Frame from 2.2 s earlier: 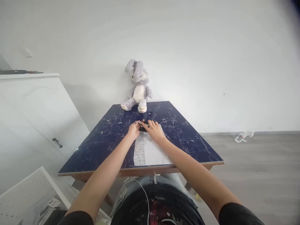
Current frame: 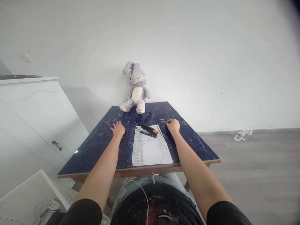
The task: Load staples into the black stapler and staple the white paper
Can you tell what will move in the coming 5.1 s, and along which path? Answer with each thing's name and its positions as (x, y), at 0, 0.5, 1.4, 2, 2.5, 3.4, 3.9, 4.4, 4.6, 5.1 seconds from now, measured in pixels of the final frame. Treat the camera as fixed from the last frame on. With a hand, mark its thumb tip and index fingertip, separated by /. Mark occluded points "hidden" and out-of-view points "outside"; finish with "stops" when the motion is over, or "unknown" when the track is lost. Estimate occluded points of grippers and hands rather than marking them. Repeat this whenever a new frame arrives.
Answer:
black stapler with orange button: (149, 131) (149, 131) (147, 130) (148, 130) (148, 130) (149, 131) (167, 121) (162, 126) (164, 130) (165, 139)
white printed paper: (150, 147) (150, 147) (150, 147) (150, 147) (150, 147) (150, 147) (152, 145) (146, 139) (144, 141) (144, 137)
left hand: (122, 127)/(121, 122) (123, 126)/(125, 124) (139, 127)/(141, 126) (141, 130)/(142, 130) (141, 131)/(143, 130) (146, 135)/(146, 126) (141, 131)/(138, 129) (135, 125)/(134, 124) (135, 125)/(134, 123) (133, 123)/(132, 121)
right hand: (167, 124)/(166, 123) (157, 121)/(156, 119) (149, 134)/(145, 126) (150, 134)/(145, 126) (150, 134)/(145, 125) (149, 134)/(145, 127) (166, 123)/(167, 120) (162, 130)/(161, 125) (163, 134)/(162, 130) (161, 144)/(160, 140)

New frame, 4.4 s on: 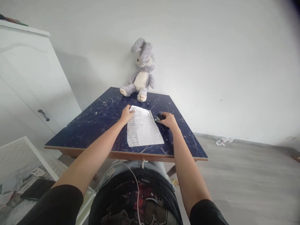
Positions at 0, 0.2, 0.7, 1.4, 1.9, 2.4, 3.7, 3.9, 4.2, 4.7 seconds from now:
black stapler with orange button: (161, 117) (161, 122) (161, 131) (163, 132) (168, 135) (168, 136) (152, 117) (146, 116) (161, 120) (167, 126)
white printed paper: (143, 128) (140, 129) (141, 125) (140, 124) (140, 124) (140, 124) (143, 131) (141, 131) (153, 137) (163, 138)
left hand: (133, 111)/(133, 109) (134, 111)/(133, 109) (133, 109)/(132, 107) (132, 109)/(131, 107) (132, 109)/(131, 108) (131, 109)/(130, 107) (138, 116)/(133, 112) (134, 112)/(132, 112) (134, 112)/(133, 113) (131, 111)/(131, 113)
right hand: (160, 122)/(160, 117) (160, 126)/(160, 121) (158, 134)/(158, 130) (160, 136)/(162, 135) (165, 138)/(165, 136) (161, 123)/(162, 128) (152, 119)/(154, 117) (146, 117)/(146, 115) (159, 124)/(160, 121) (166, 119)/(164, 115)

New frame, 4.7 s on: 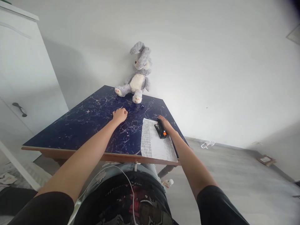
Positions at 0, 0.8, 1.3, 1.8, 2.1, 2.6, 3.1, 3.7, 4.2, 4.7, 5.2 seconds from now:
black stapler with orange button: (161, 129) (115, 114) (116, 117) (142, 121) (143, 121) (143, 123) (142, 122) (138, 116) (142, 117) (144, 121) (144, 121)
white printed paper: (157, 141) (110, 127) (112, 128) (139, 132) stops
left hand: (126, 112)/(126, 114) (95, 107)/(96, 107) (97, 103)/(101, 103) (130, 117)/(133, 114) (132, 118)/(133, 115) (130, 117)/(134, 116) (128, 107)/(131, 113) (132, 109)/(132, 111) (129, 106)/(128, 108) (140, 119)/(139, 119) (142, 121)/(140, 119)
right hand: (161, 122)/(158, 118) (116, 109)/(114, 106) (117, 117)/(115, 114) (144, 117)/(141, 115) (142, 120)/(143, 118) (147, 125)/(143, 122) (146, 123)/(142, 122) (144, 119)/(139, 115) (141, 119)/(143, 119) (143, 118)/(142, 117) (143, 117)/(142, 118)

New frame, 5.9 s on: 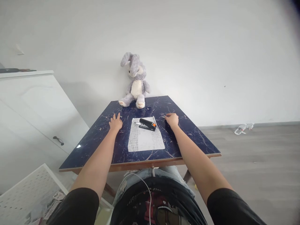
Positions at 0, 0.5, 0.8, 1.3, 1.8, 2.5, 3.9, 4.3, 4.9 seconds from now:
black stapler with orange button: (148, 125) (148, 125) (148, 125) (148, 125) (147, 124) (147, 124) (151, 119) (164, 115) (162, 116)
left hand: (121, 120)/(120, 114) (121, 120)/(122, 119) (122, 121)/(122, 121) (127, 116)/(126, 115) (138, 121)/(139, 119) (139, 124)/(141, 122) (141, 119)/(139, 117) (138, 125)/(133, 123) (136, 122)/(139, 119)
right hand: (166, 117)/(166, 116) (166, 117)/(164, 117) (160, 116)/(158, 117) (156, 119)/(154, 120) (150, 119)/(149, 120) (147, 125)/(147, 121) (149, 120)/(150, 119) (161, 117)/(163, 114) (160, 118)/(162, 115)

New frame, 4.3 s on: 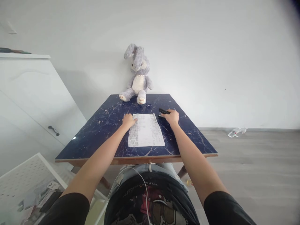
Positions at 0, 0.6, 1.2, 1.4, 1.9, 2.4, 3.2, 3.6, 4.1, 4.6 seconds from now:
black stapler with orange button: (164, 113) (162, 114) (161, 116) (160, 118) (156, 118) (157, 120) (164, 106) (141, 121) (147, 124) (146, 123)
white printed paper: (145, 130) (144, 129) (139, 137) (138, 137) (140, 138) (139, 138) (140, 132) (140, 134) (143, 134) (143, 134)
left hand: (137, 120)/(133, 118) (136, 118)/(139, 115) (141, 120)/(142, 119) (140, 121)/(142, 119) (140, 120)/(144, 119) (139, 121)/(143, 120) (136, 119)/(139, 116) (133, 119)/(135, 119) (138, 114)/(142, 114) (140, 114)/(143, 114)
right hand: (162, 114)/(164, 112) (161, 115)/(163, 112) (160, 118)/(159, 113) (159, 120)/(156, 115) (155, 111)/(152, 114) (149, 119)/(151, 121) (162, 108)/(165, 107) (139, 124)/(142, 122) (149, 126)/(147, 124) (148, 127)/(146, 124)

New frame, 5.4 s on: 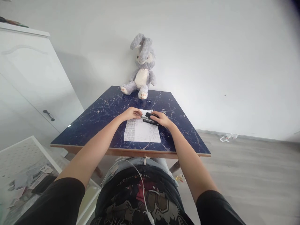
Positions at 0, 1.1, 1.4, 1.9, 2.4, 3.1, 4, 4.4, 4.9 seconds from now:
right hand: (153, 116)/(151, 116) (163, 113)/(161, 112) (160, 112)/(163, 112) (158, 111)/(158, 109) (158, 113)/(159, 113) (162, 115)/(160, 114) (162, 115)/(160, 114) (165, 115)/(164, 114) (163, 109)/(161, 109)

